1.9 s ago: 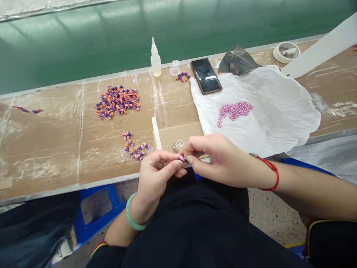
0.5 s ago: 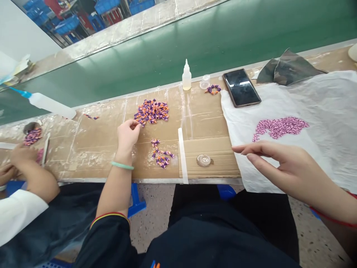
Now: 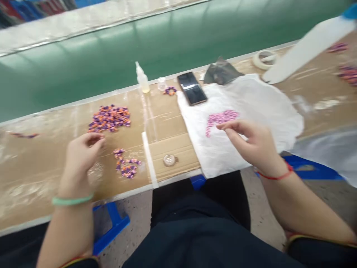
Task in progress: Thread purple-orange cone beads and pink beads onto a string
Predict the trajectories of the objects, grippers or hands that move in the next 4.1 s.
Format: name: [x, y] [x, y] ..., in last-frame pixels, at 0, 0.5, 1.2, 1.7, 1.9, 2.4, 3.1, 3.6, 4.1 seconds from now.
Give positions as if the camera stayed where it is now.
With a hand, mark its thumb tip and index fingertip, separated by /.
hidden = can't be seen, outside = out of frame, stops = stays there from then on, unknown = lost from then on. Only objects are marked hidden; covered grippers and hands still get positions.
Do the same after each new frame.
purple-orange cone bead: [103, 137] [117, 167] [153, 190] [196, 175] [195, 176] [193, 174] [189, 173] [195, 180] [170, 178]
left hand: [107, 141]/[106, 139] [127, 169]/[123, 169] [160, 188]/[156, 195] [206, 176]/[205, 157] [206, 177]/[206, 157] [203, 177]/[204, 168] [200, 171]/[200, 176] [201, 182]/[196, 186] [177, 177]/[172, 179]
right hand: [228, 131]/[222, 133] [217, 137]/[214, 139] [215, 138]/[216, 142] [210, 154]/[214, 159] [207, 158]/[211, 164] [207, 165]/[200, 170] [201, 172]/[202, 174] [203, 177]/[206, 184] [191, 171]/[195, 180]

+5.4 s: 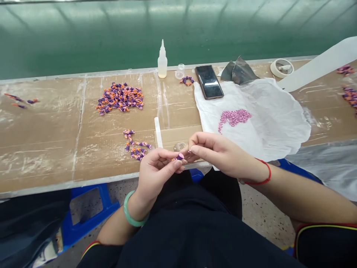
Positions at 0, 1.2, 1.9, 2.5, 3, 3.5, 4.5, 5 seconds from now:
purple-orange cone bead: [180, 157] [195, 162] [181, 159] hidden hidden hidden hidden hidden
purple-orange cone bead: hidden hidden hidden [121, 109] [117, 115] [124, 145] [190, 173] [209, 171]
left hand: [183, 163]/[178, 158] [197, 168]/[193, 164] [175, 160]/[180, 161] [120, 110]/[121, 110] [116, 118]/[119, 117] [127, 148]/[121, 153] [195, 174]/[188, 174] [218, 165]/[210, 159]
right hand: [187, 148]/[192, 154] [202, 162]/[203, 170] [218, 148]/[212, 154] [222, 141]/[215, 147] [226, 138]/[218, 140] [214, 134]/[217, 131] [222, 134]/[223, 135] [228, 136]/[228, 141]

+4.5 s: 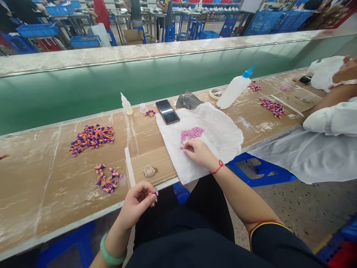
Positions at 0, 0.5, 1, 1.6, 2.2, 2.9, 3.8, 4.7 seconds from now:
purple-orange cone bead: [154, 194] [168, 188] [173, 181] [173, 178] [170, 180] [165, 181] [134, 184] [140, 186]
left hand: [156, 193]/[154, 196] [170, 180]/[170, 176] [180, 179]/[180, 168] [176, 173]/[173, 176] [171, 175]/[167, 183] [165, 177]/[162, 185] [136, 183]/[134, 186] [144, 190]/[142, 189]
right hand: [186, 151]/[186, 152] [183, 153]/[185, 156] [180, 165]/[181, 169] [175, 172]/[173, 174] [174, 175]/[173, 179] [168, 177]/[170, 182] [149, 168]/[154, 171] [145, 180]/[150, 186]

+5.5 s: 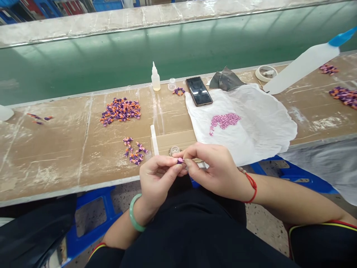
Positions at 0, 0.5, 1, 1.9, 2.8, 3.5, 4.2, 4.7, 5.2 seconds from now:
purple-orange cone bead: [180, 161] [177, 159] [129, 140] hidden hidden hidden hidden hidden hidden
purple-orange cone bead: hidden hidden hidden [119, 122] [167, 156] [187, 169] [191, 167] [191, 165] [205, 152]
left hand: [185, 166]/[177, 165] [183, 163]/[174, 161] [128, 136]/[129, 136] [121, 122]/[119, 120] [167, 156]/[163, 156] [188, 166]/[186, 171] [194, 165]/[191, 169] [192, 161]/[192, 166] [206, 149]/[206, 154]
right hand: [186, 159]/[188, 169] [198, 148]/[193, 150] [212, 140]/[211, 143] [228, 134]/[226, 134] [214, 132]/[213, 135] [214, 132]/[213, 137] [214, 132]/[215, 137] [217, 132]/[219, 136] [211, 145]/[214, 153]

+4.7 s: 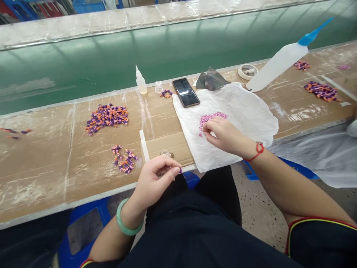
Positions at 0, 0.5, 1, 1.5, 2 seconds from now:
purple-orange cone bead: [180, 170] [192, 156] [189, 156] [182, 160] [167, 162]
left hand: [181, 167]/[181, 171] [193, 153]/[194, 158] [189, 152]/[188, 159] [188, 155]/[182, 162] [170, 158]/[168, 161]
right hand: [206, 133]/[208, 137] [197, 149]/[201, 157] [196, 147]/[197, 154] [185, 155]/[193, 163] [170, 155]/[173, 159]

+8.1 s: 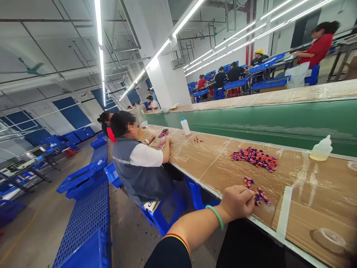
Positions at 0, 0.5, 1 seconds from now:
left hand: [255, 199]/[256, 200] [249, 193]/[251, 193] [250, 193]/[255, 195]

